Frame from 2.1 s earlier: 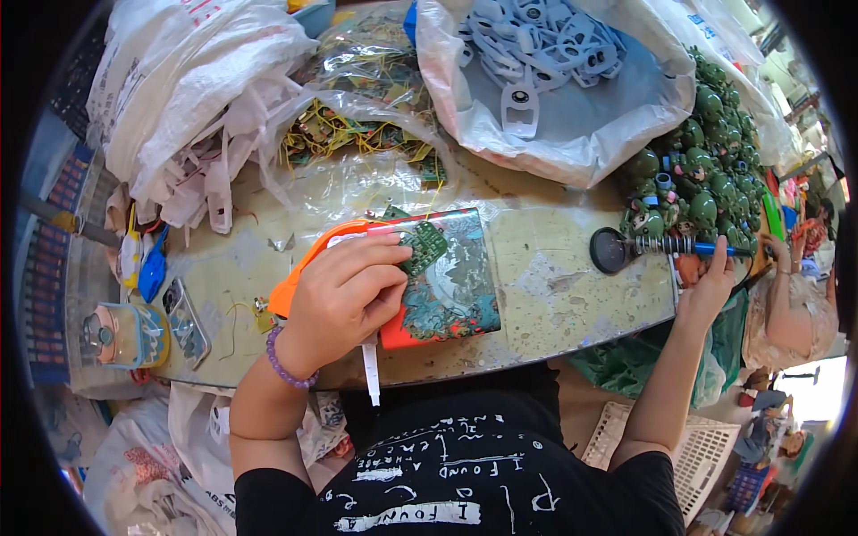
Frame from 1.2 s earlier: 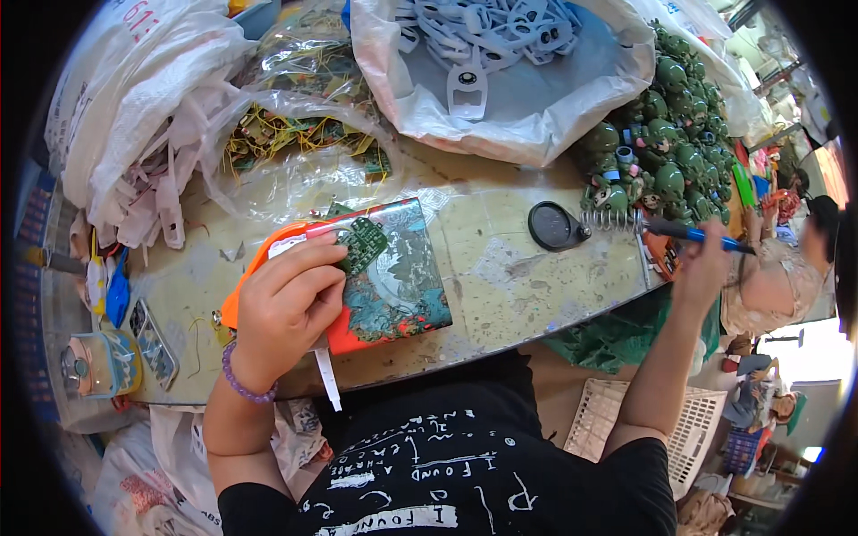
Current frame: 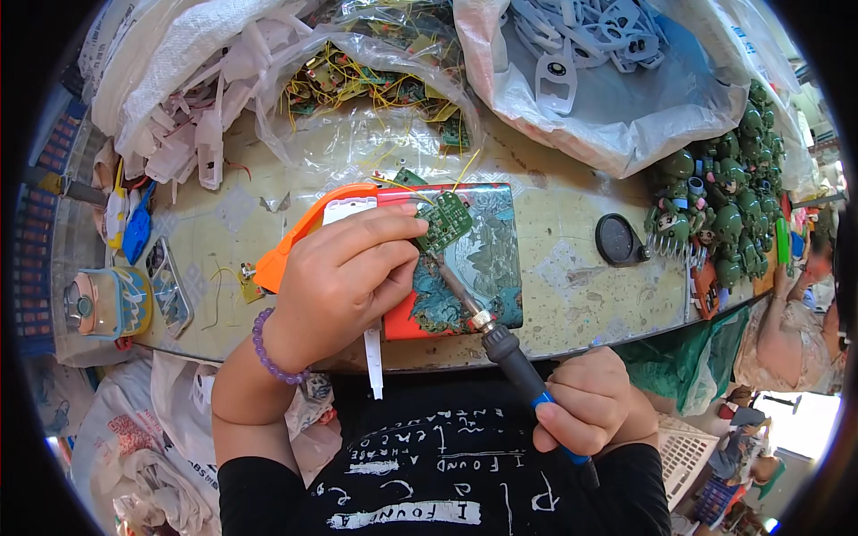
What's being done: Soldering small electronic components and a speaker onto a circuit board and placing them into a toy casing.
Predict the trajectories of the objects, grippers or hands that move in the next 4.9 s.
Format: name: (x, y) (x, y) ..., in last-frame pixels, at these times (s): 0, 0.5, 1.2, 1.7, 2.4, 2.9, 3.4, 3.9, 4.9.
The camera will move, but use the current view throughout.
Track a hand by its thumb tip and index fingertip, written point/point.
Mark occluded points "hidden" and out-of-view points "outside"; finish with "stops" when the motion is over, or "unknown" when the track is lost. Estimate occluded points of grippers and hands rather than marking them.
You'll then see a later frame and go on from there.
blue and black soldering iron: (516, 366) (512, 365) (521, 364) (542, 353) (573, 313) (565, 310) (561, 336) (552, 348) (521, 359)
green circuit board with yellow wires: (444, 222) (444, 223) (445, 222) (440, 221) (434, 221) (444, 221) (419, 236) stops
left hand: (407, 262)/(406, 252) (407, 264)/(408, 252) (407, 263)/(408, 251) (400, 266)/(404, 250) (371, 283)/(380, 266) (401, 259)/(411, 248) (386, 276)/(393, 262) (385, 276)/(383, 268) (393, 274)/(383, 270)
right hand: (516, 439)/(539, 412) (515, 443)/(535, 412) (518, 444)/(538, 415) (536, 434)/(565, 401) (579, 391)/(603, 356) (569, 381)/(596, 349) (586, 418)/(602, 373) (587, 426)/(595, 378) (533, 424)/(552, 390)

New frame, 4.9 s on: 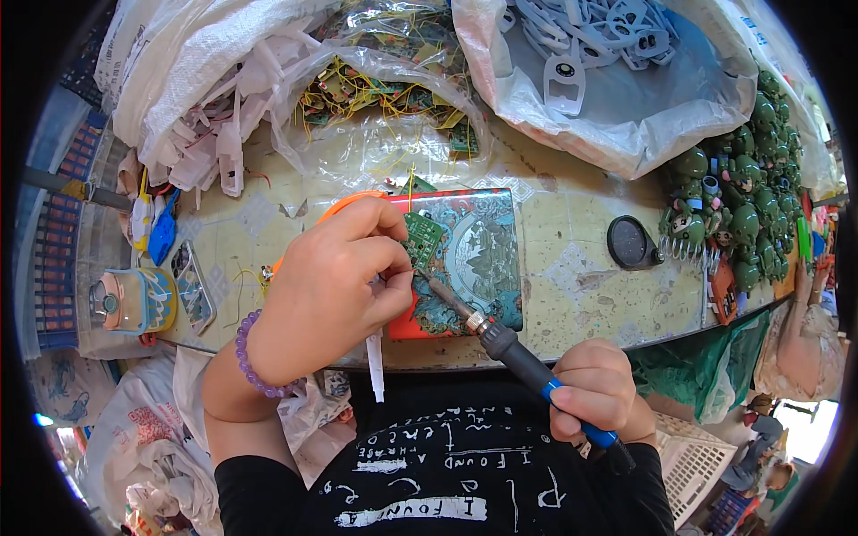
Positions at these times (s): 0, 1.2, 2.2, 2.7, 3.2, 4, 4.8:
blue and black soldering iron: (520, 362) (513, 365) (509, 367) (768, 306) (727, 258) (737, 282) (737, 282)
green circuit board with yellow wires: (420, 241) (414, 238) (409, 240) (403, 239) (407, 239) (417, 240) (364, 219)
white toy casing half with speaker: (564, 83) (564, 83) (564, 83) (564, 83) (564, 83) (564, 83) (580, 36)
left hand: (398, 277)/(388, 273) (399, 274)/(387, 272) (395, 277)/(383, 275) (393, 273)/(390, 266) (386, 271)/(383, 264) (429, 267)/(413, 226) (360, 248)/(358, 182)
right hand: (531, 427)/(549, 394) (518, 431)/(537, 400) (514, 433)/(532, 402) (796, 340)/(789, 332) (746, 240)/(733, 251) (631, 251)/(634, 250) (597, 33)/(586, 7)

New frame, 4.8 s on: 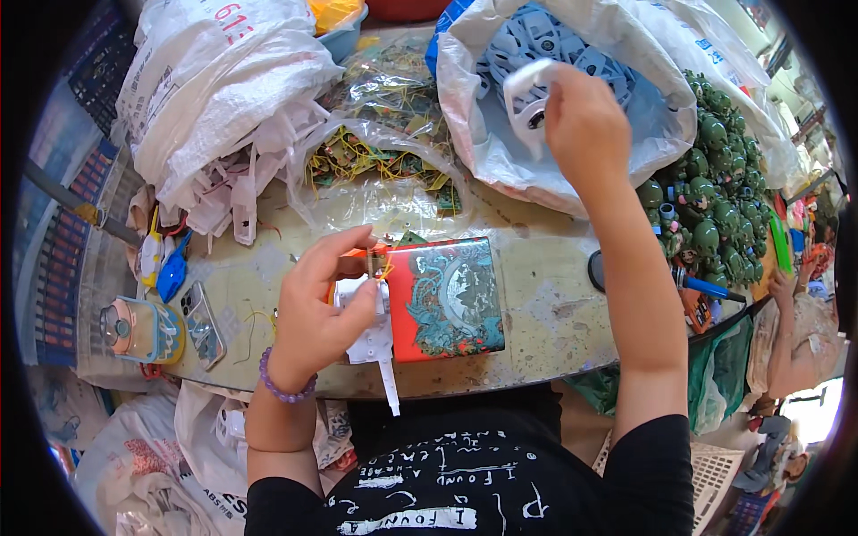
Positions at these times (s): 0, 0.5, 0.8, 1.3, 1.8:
green circuit board with yellow wires: (371, 264) (348, 277) (340, 281) (345, 285) hidden
white toy casing half with speaker: (534, 107) (447, 312) (447, 312) (447, 312) (438, 288)
left hand: (369, 287)/(367, 235) (337, 298)/(336, 233) (330, 297)/(308, 223) (367, 281)/(367, 233) (372, 253)/(372, 243)
right hand: (550, 99)/(541, 78) (431, 250)/(416, 194) (391, 267)/(383, 259) (399, 261)/(384, 247) (431, 308)/(448, 287)

